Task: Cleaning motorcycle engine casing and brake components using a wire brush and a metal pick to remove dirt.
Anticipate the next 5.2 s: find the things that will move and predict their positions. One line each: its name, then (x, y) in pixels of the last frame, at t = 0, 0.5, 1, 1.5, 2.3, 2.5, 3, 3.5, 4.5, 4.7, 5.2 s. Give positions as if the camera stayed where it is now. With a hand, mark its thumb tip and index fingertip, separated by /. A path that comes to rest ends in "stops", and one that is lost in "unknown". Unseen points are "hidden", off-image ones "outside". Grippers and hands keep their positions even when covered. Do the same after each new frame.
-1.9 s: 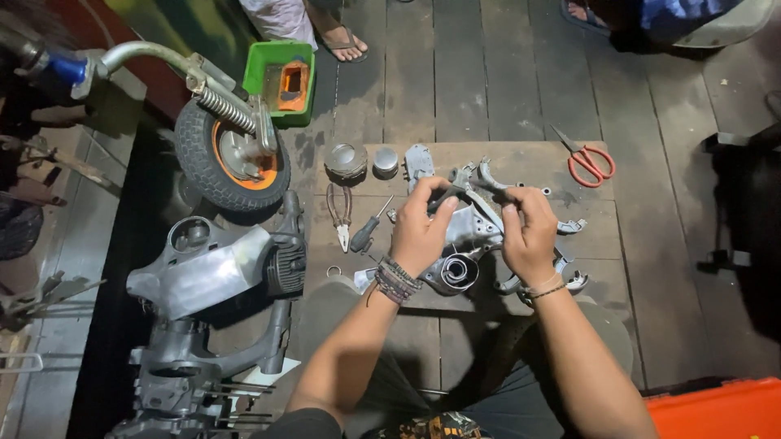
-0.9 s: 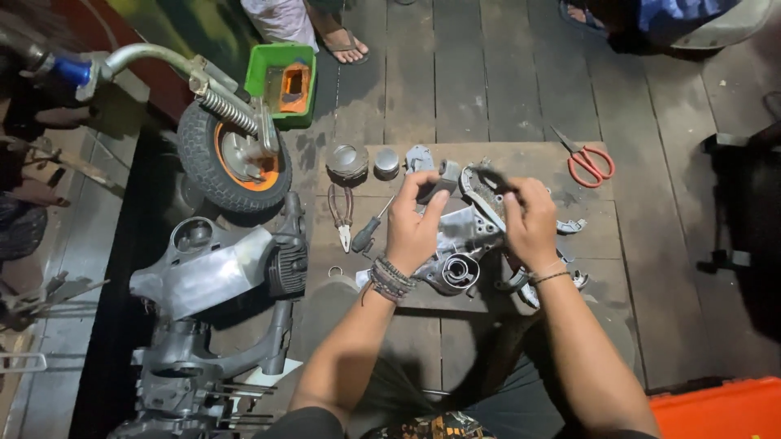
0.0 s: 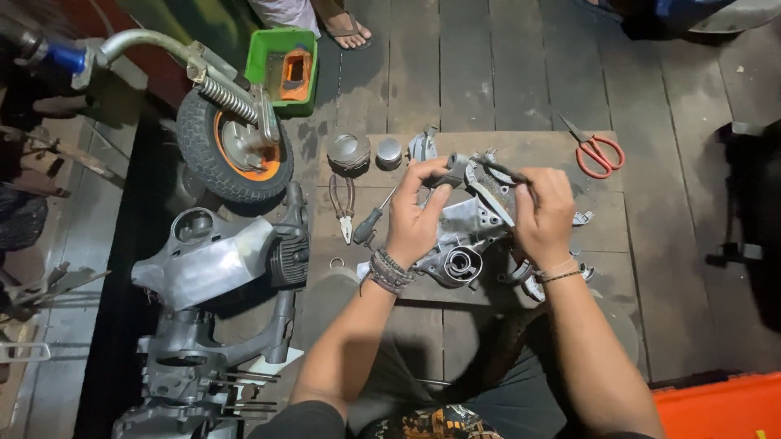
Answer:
curved metal brake shoe with dark lining: (451, 176) (460, 181) (456, 182) (463, 187) (458, 188) (459, 187) (460, 184) (457, 183) (474, 165) (461, 163) (420, 157)
dark folded sandpaper strip: (499, 168) (508, 171) (504, 178) (500, 180) (491, 188) (499, 177) (500, 177) (494, 185) (557, 180) (505, 201) (480, 170)
left hand: (449, 182)/(449, 174) (457, 189)/(458, 181) (455, 188)/(454, 179) (463, 196)/(463, 187) (456, 195)/(456, 185) (458, 195)/(458, 184) (456, 196)/(457, 186) (457, 190)/(458, 181) (485, 202)/(450, 157) (448, 183)/(458, 176) (408, 164)/(423, 151)
right hand: (521, 182)/(512, 179) (525, 183)/(512, 182) (519, 186)/(503, 188) (513, 186)/(502, 186) (502, 194)/(486, 194) (512, 186)/(493, 189) (520, 187)/(503, 186) (510, 191)/(493, 187) (500, 198)/(511, 206) (478, 217)/(478, 210) (496, 188)/(494, 191)

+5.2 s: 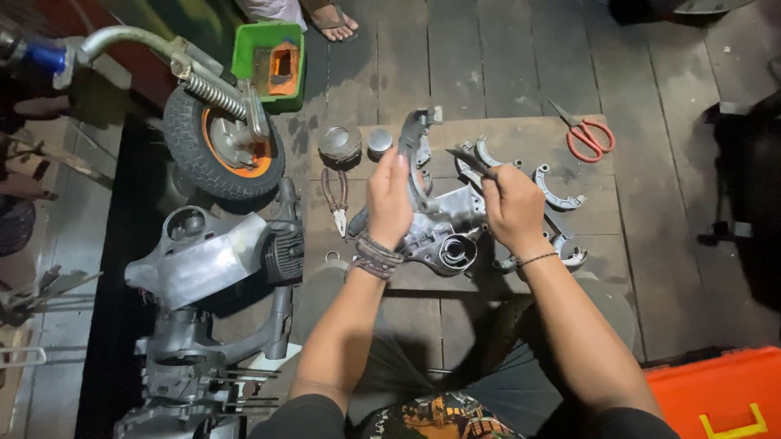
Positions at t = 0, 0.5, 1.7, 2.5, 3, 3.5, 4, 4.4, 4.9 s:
curved metal brake shoe with dark lining: (410, 149) (431, 160) (449, 159) (431, 171) (429, 169) (430, 157) (408, 144) (417, 142) (403, 157)
dark folded sandpaper strip: (471, 161) (468, 172) (483, 177) (557, 187) (531, 181) (500, 196) stops
wire brush with red handle: (477, 180) (477, 180) (477, 180) (477, 180) (477, 180) (474, 193) (504, 190) (465, 136) (442, 164)
left hand: (398, 156)/(413, 143) (414, 165)/(426, 158) (441, 171)/(441, 163) (425, 179)/(425, 173) (422, 173)/(424, 172) (422, 162)/(423, 161) (403, 157)/(403, 148) (402, 149)/(411, 147) (401, 170)/(404, 152)
right hand: (486, 177)/(486, 180) (484, 182)/(475, 186) (490, 182)/(491, 186) (576, 199)/(578, 189) (553, 192)/(550, 188) (494, 225)/(512, 208) (532, 199)/(543, 208) (496, 171)/(498, 171) (468, 196)/(472, 200)

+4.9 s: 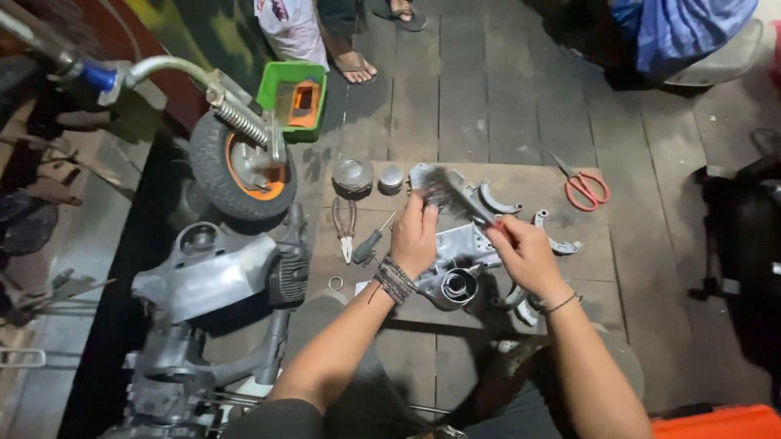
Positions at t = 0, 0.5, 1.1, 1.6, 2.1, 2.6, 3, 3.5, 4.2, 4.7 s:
curved metal brake shoe with dark lining: (431, 195) (450, 199) (461, 194) (450, 200) (459, 196) (455, 197) (456, 197) (445, 199) (449, 196) (450, 205)
wire brush with red handle: (471, 204) (492, 192) (516, 177) (489, 200) (512, 169) (508, 187) (509, 188) (487, 197) (505, 201) (494, 202)
left hand: (429, 207)/(432, 191) (443, 207)/(447, 196) (449, 209)/(453, 199) (446, 206)/(450, 195) (446, 212)/(449, 199) (446, 211)/(449, 200) (446, 210)/(449, 200) (442, 209)/(446, 201) (439, 210)/(444, 201) (445, 216)/(449, 205)
right hand: (489, 234)/(493, 238) (506, 220)/(519, 235) (529, 213)/(539, 230) (502, 223)/(514, 235) (522, 201)/(535, 222) (519, 217)/(526, 233) (518, 219)/(524, 233) (498, 223)/(513, 237) (516, 224)/(522, 238) (509, 224)/(517, 236)

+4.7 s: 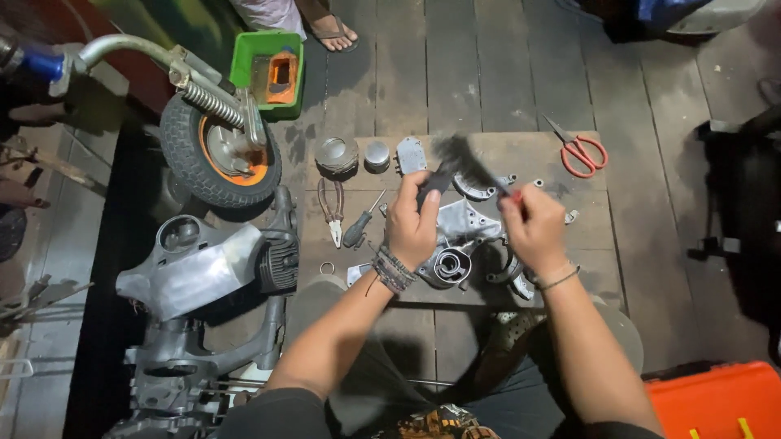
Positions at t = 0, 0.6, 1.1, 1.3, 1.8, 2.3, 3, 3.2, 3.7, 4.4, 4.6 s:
curved metal brake shoe with dark lining: (438, 180) (445, 173) (449, 179) (434, 180) (444, 172) (440, 169) (451, 175) (442, 172) (439, 173) (456, 177) (446, 184)
wire brush with red handle: (487, 174) (511, 142) (515, 144) (474, 180) (505, 149) (511, 143) (512, 138) (520, 157) (511, 158) (529, 135) (496, 162)
left hand: (432, 193)/(437, 180) (432, 191)/(436, 177) (438, 194)/(442, 180) (434, 187)/(435, 180) (433, 189)/(436, 174) (428, 187)/(431, 171) (435, 190)/(441, 175) (434, 187)/(437, 170) (439, 186)/(438, 161) (455, 200)/(453, 164) (455, 208)/(445, 168)
right hand: (502, 198)/(511, 210) (524, 183)/(531, 200) (526, 180)/(539, 201) (492, 204)/(502, 212) (517, 183)/(525, 200) (522, 178)/(532, 197) (524, 173)/(540, 195) (528, 189)/(539, 210) (522, 192)/(528, 209) (538, 177)/(547, 199) (513, 194)/(531, 214)

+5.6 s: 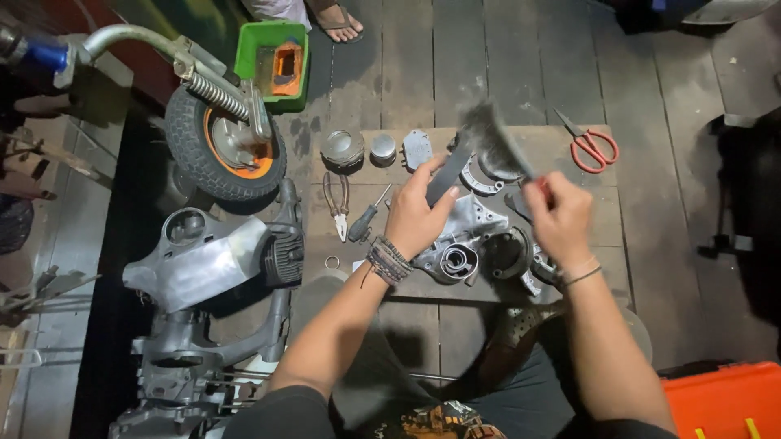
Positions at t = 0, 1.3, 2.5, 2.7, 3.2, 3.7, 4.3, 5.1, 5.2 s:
wire brush with red handle: (514, 151) (481, 181) (486, 177) (515, 132) (520, 145) (490, 180) (517, 137) (511, 134) (521, 139)
left hand: (454, 187)/(444, 159) (449, 195)/(444, 188) (445, 190)/(440, 167) (456, 191)/(453, 160) (456, 190)/(456, 160) (447, 193)/(446, 170) (458, 192)/(455, 162) stops
right hand: (527, 184)/(538, 203) (494, 200)/(512, 214) (499, 201)/(514, 220) (524, 172)/(531, 195) (531, 182)/(545, 206) (502, 202)/(517, 217) (523, 177)/(535, 201) (521, 174)/(529, 198) (528, 178)/(542, 201)

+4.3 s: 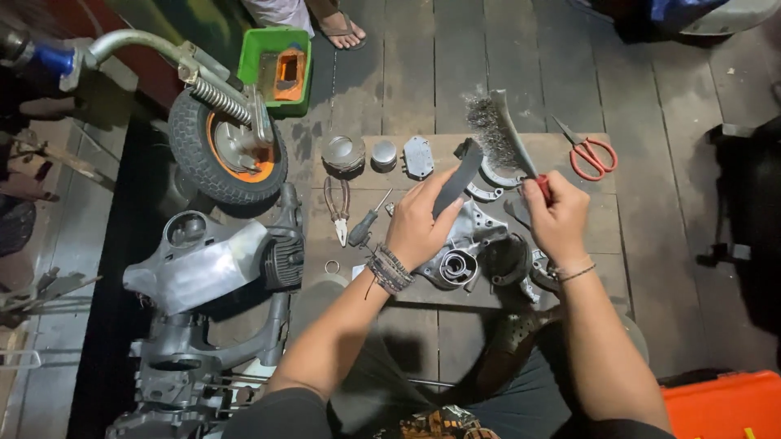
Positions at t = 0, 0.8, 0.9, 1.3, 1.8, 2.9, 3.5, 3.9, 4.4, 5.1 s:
curved metal brake shoe with dark lining: (459, 179) (458, 183) (461, 182) (448, 188) (465, 184) (453, 189) (453, 177) (461, 180) (453, 190) (445, 198)
wire brush with red handle: (519, 144) (512, 141) (522, 146) (491, 168) (529, 142) (494, 177) (522, 146) (521, 147) (505, 162) (485, 187)
left hand: (460, 198)/(457, 168) (457, 205)/(457, 172) (459, 202)/(457, 170) (455, 197)/(446, 170) (464, 207)/(462, 173) (456, 203)/(454, 177) (455, 198)/(453, 170) (460, 203)/(457, 173) (457, 206)/(451, 178) (448, 208)/(447, 187)
right hand: (524, 184)/(536, 208) (522, 181)/(530, 205) (529, 185)/(543, 208) (501, 201)/(515, 218) (537, 180)/(551, 204) (501, 203)/(516, 219) (526, 186)/(540, 209) (528, 186)/(541, 209) (516, 197)/(531, 218) (492, 212)/(509, 225)

